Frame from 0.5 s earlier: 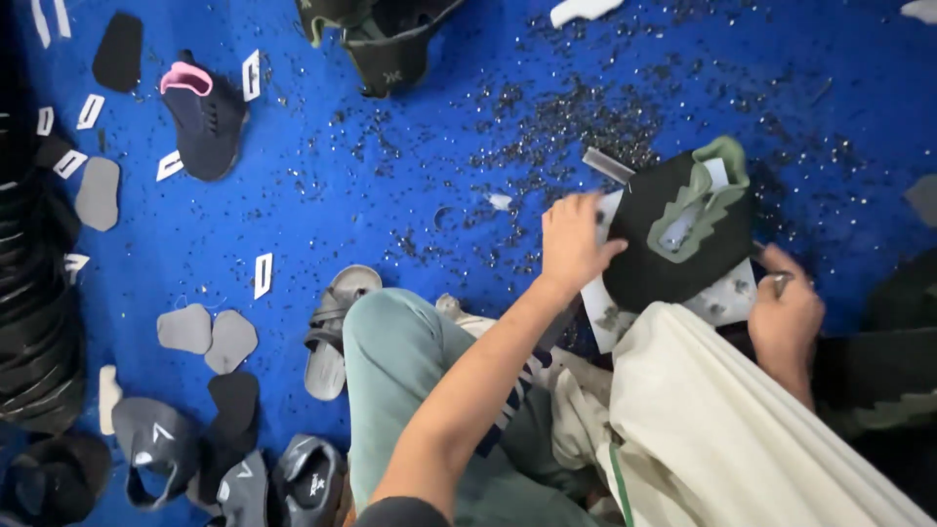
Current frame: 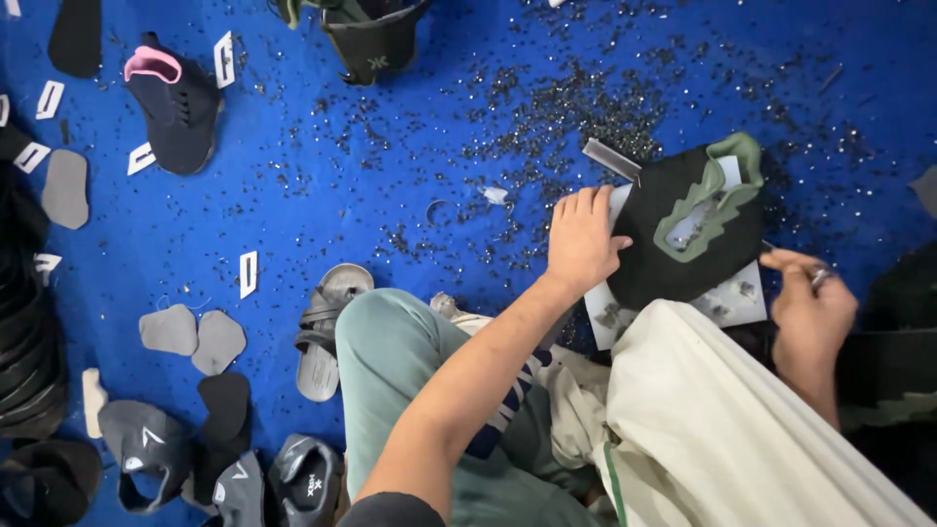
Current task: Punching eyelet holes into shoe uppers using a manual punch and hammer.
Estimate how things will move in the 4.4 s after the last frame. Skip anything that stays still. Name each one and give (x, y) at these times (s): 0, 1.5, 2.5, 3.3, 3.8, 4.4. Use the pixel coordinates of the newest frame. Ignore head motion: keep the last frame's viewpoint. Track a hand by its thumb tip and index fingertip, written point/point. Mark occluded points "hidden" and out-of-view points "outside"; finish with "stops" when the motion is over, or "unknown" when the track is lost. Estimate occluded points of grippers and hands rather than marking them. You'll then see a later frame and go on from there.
black shoe upper with green trim: (685, 227) (723, 232) stops
thin metal hole punch: (814, 274) (707, 218) (710, 223) (780, 183) (765, 188) (779, 177)
flat metal hammer bar with wrapped handle: hidden (559, 350) (562, 380) (630, 269) (634, 279) (621, 271)
left hand: (628, 245)/(611, 189) (556, 409)/(543, 325) (641, 362)/(615, 335) (640, 334)/(618, 300) (636, 330)/(617, 301) (625, 321)/(606, 294)
right hand: (785, 267)/(772, 268) (692, 229)/(688, 227) (703, 225)/(694, 216) (759, 181)/(743, 184) (768, 174)/(747, 175) (791, 166)/(775, 166)

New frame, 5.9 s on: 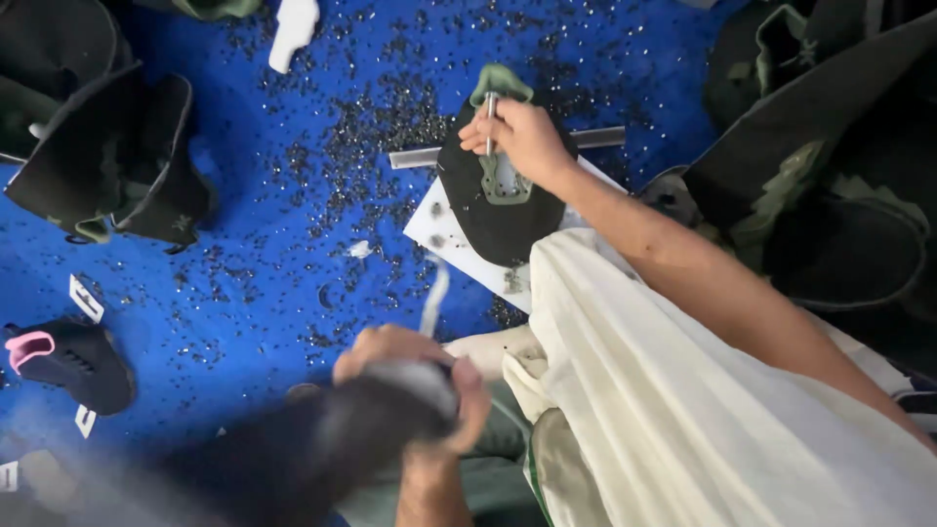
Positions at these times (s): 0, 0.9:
thin metal hole punch: (489, 126) (497, 88)
flat metal hammer bar with wrapped handle: (373, 410) (430, 259)
left hand: (471, 338)/(425, 336) (474, 293)/(442, 288)
right hand: (481, 119)/(475, 126) (484, 88)/(474, 97)

